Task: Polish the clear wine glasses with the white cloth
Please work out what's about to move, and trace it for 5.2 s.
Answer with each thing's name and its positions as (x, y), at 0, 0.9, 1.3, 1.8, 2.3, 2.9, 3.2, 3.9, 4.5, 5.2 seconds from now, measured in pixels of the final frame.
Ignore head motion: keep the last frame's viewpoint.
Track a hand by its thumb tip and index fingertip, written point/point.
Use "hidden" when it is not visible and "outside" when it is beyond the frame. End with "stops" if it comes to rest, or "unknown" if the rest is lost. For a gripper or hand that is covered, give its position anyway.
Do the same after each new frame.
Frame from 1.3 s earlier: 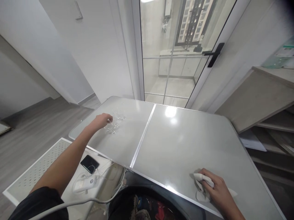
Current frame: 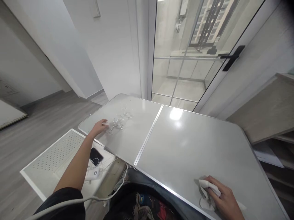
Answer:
white cloth: (208, 191) (217, 175) (190, 139) (178, 147) (183, 141) (178, 143) (181, 142) (176, 144) (179, 141) (186, 141)
clear wine glass: (108, 126) (151, 131) (174, 134) (174, 141) (176, 138) (172, 138) (174, 138) (169, 139) (171, 136) (176, 139)
right hand: (205, 185)/(204, 185) (226, 170)/(220, 165) (196, 136)/(195, 129) (179, 148)/(182, 131) (183, 141)/(189, 131) (181, 146)/(182, 132) (182, 143)/(185, 131) (178, 148)/(174, 136) (178, 146)/(175, 135) (187, 139)/(192, 135)

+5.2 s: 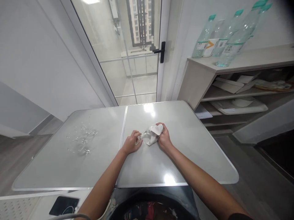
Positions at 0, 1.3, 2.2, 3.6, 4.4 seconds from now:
white cloth: (153, 134) (152, 137) (148, 138) (156, 128) hidden
left hand: (141, 140)/(140, 136) (139, 137)/(136, 138) (134, 133)/(133, 134) (141, 139)/(140, 141) (138, 136)/(135, 140)
right hand: (153, 132)/(156, 126) (151, 136)/(150, 128) (148, 141)/(144, 134) (156, 132)/(155, 127) unknown

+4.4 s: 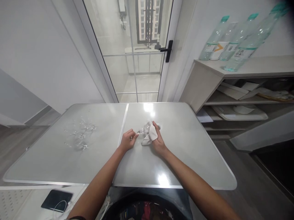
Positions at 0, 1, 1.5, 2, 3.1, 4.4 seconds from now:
white cloth: hidden (149, 138) (150, 138) (148, 139) (147, 138) (144, 148)
clear wine glass: (144, 131) (144, 137) (143, 137) (145, 132) (143, 132) (140, 135)
left hand: (137, 134)/(135, 139) (140, 140)/(139, 142) (140, 139)/(138, 142) (141, 137)/(140, 141) (136, 134)/(139, 128) (132, 134)/(140, 128)

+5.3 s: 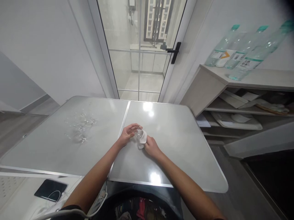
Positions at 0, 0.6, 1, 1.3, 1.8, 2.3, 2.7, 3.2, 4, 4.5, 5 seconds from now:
white cloth: (142, 139) (141, 144) (141, 140) (141, 141) (148, 136) (150, 136) (152, 136) (151, 136) (144, 146) (142, 143) (141, 144)
clear wine glass: (138, 134) (137, 134) (137, 134) (137, 134) (139, 132) (139, 136) (139, 135) (139, 135) (133, 129) stops
left hand: (134, 133)/(139, 126) (133, 134)/(138, 127) (134, 133)/(137, 125) (134, 133)/(137, 126) (132, 136)/(133, 125) (135, 145)/(136, 133) (137, 143)/(139, 131) (137, 144)/(138, 132) (130, 130)/(130, 119) (134, 130)/(135, 120) (133, 130)/(133, 118)
right hand: (143, 142)/(142, 142) (142, 142)/(141, 143) (142, 141)/(142, 141) (141, 141)/(141, 142) (146, 134)/(146, 133) (148, 134)/(148, 134) (150, 134)/(152, 132) (149, 133)/(149, 133) (147, 147)/(138, 137) (144, 147)/(137, 137) (144, 147)/(138, 137)

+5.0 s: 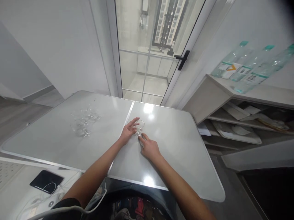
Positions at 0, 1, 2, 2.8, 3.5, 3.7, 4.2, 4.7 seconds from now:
white cloth: (142, 144) (168, 139) (153, 138) (148, 151) (149, 151) (147, 154) (148, 152) (167, 138)
clear wine glass: (140, 128) (173, 129) stops
clear wine glass: (81, 128) (81, 128) (138, 143) (142, 152) (145, 151) stops
left hand: (136, 129)/(137, 118) (88, 131)/(67, 130) (141, 151)/(137, 142) (145, 158)/(143, 157) (146, 159)/(144, 149) (144, 159)/(144, 151) (145, 158)/(142, 146) (140, 151)/(144, 156)
right hand: (145, 147)/(139, 136) (170, 140)/(170, 135) (154, 144)/(154, 143) (152, 150)/(149, 137) (154, 143)/(150, 134) (152, 144)/(148, 134) (152, 141)/(147, 134) (179, 138)/(179, 127)

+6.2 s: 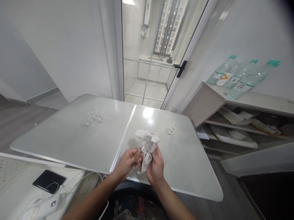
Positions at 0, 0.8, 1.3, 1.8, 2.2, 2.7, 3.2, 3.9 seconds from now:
white cloth: (148, 147) (149, 142) (149, 142) (147, 137) (144, 134) (143, 137) (137, 138) (134, 146)
clear wine glass: (145, 148) (146, 143) (146, 138) (142, 133) (141, 133) (144, 130) (135, 132) (131, 132)
left hand: (142, 151)/(142, 159) (146, 151)/(144, 155) (148, 144)/(143, 152) (143, 136)/(141, 141) (143, 137)/(141, 143) (141, 138)/(137, 130) (133, 131)/(135, 127) (125, 127)/(131, 126)
right hand: (153, 146)/(152, 136) (144, 145)/(148, 138) (148, 141)/(143, 139) (144, 134)/(145, 137) (142, 136)/(141, 135) (144, 135)/(142, 137) (135, 141)/(135, 142) (137, 150)/(130, 144)

